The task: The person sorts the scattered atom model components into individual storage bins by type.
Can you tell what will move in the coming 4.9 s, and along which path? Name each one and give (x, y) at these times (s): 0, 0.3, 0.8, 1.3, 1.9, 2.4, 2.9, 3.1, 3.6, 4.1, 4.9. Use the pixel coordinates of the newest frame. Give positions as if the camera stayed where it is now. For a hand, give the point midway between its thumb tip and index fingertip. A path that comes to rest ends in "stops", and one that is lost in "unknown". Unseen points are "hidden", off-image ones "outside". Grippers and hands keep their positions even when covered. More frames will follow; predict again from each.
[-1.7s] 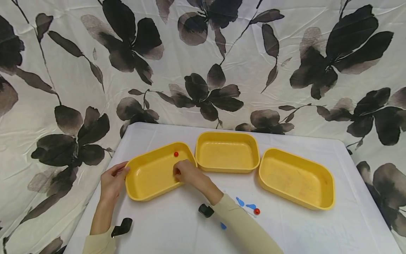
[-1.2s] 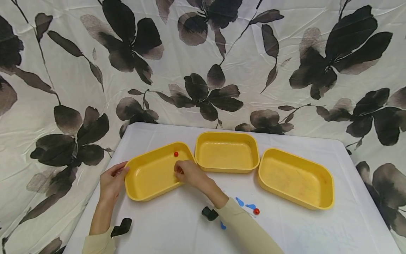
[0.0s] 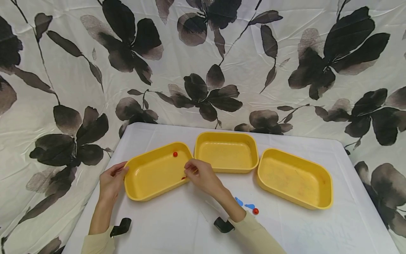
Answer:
right hand: (180, 170) (183, 172) (191, 174) (198, 177) (211, 181) (223, 186) (231, 190) (234, 192) (242, 198) (245, 206) (245, 207)

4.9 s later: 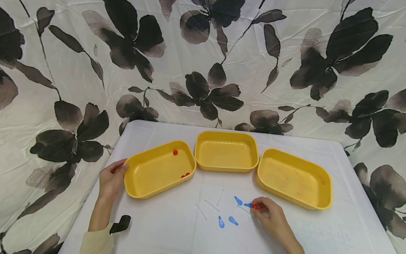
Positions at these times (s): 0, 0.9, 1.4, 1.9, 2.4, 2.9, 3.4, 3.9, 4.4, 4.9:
red atom ball: (255, 207) (249, 194) (243, 186) (234, 178) (227, 170) (219, 164) (207, 160) (196, 159) (185, 160) (178, 165)
right hand: (245, 206) (240, 194) (234, 187) (225, 178) (218, 169) (210, 164) (198, 161) (187, 159) (178, 162) (170, 167)

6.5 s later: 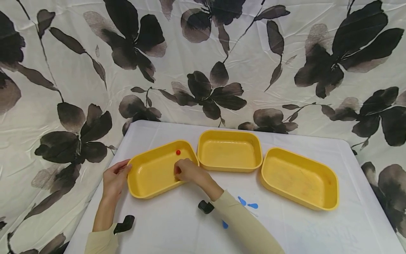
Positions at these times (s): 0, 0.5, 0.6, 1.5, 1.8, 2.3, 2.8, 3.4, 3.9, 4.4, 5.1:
left hand: (125, 162) (125, 162) (125, 161) (126, 162) (126, 162) (126, 162) (127, 161) (137, 159) (153, 159) (169, 159) (185, 162)
right hand: (171, 175) (172, 171) (173, 171) (183, 168) (188, 168) (195, 170) (203, 171) (212, 173) (219, 175) (225, 178) (234, 184)

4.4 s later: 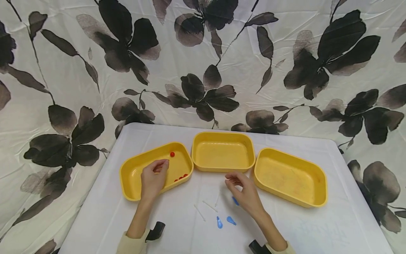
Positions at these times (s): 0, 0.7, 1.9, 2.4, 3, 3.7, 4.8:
blue teardrop-shaped model piece: (248, 205) (248, 205) (248, 205) (246, 205) (246, 204) (245, 199) (236, 177)
left hand: (163, 160) (180, 163) (204, 172) (206, 171) (205, 167) stops
right hand: (220, 179) (228, 184) (240, 194) (240, 200) (239, 203) (239, 198) (230, 178)

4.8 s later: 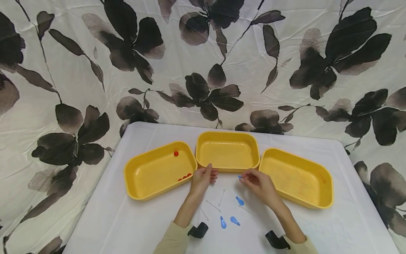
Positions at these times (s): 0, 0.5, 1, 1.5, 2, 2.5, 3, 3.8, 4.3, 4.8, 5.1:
blue teardrop-shaped model piece: (240, 177) (236, 166) (232, 158) (228, 158) (225, 159) (226, 163) stops
right hand: (234, 178) (231, 168) (226, 160) (223, 159) (220, 159) (220, 161) (224, 160) (229, 159) (232, 165) (231, 174) (231, 179)

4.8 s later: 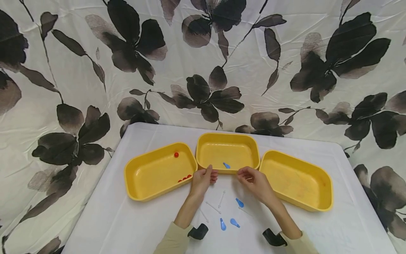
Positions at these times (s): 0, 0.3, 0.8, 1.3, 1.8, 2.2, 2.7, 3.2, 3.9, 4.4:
blue teardrop-shaped model piece: (240, 202) (240, 202) (240, 202) (240, 202) (240, 204) (240, 203) (239, 194) (238, 184) (236, 172) (235, 164)
right hand: (232, 175) (231, 180) (231, 189) (230, 196) (230, 198) (229, 197) (230, 190) (230, 180) (229, 167) (228, 159)

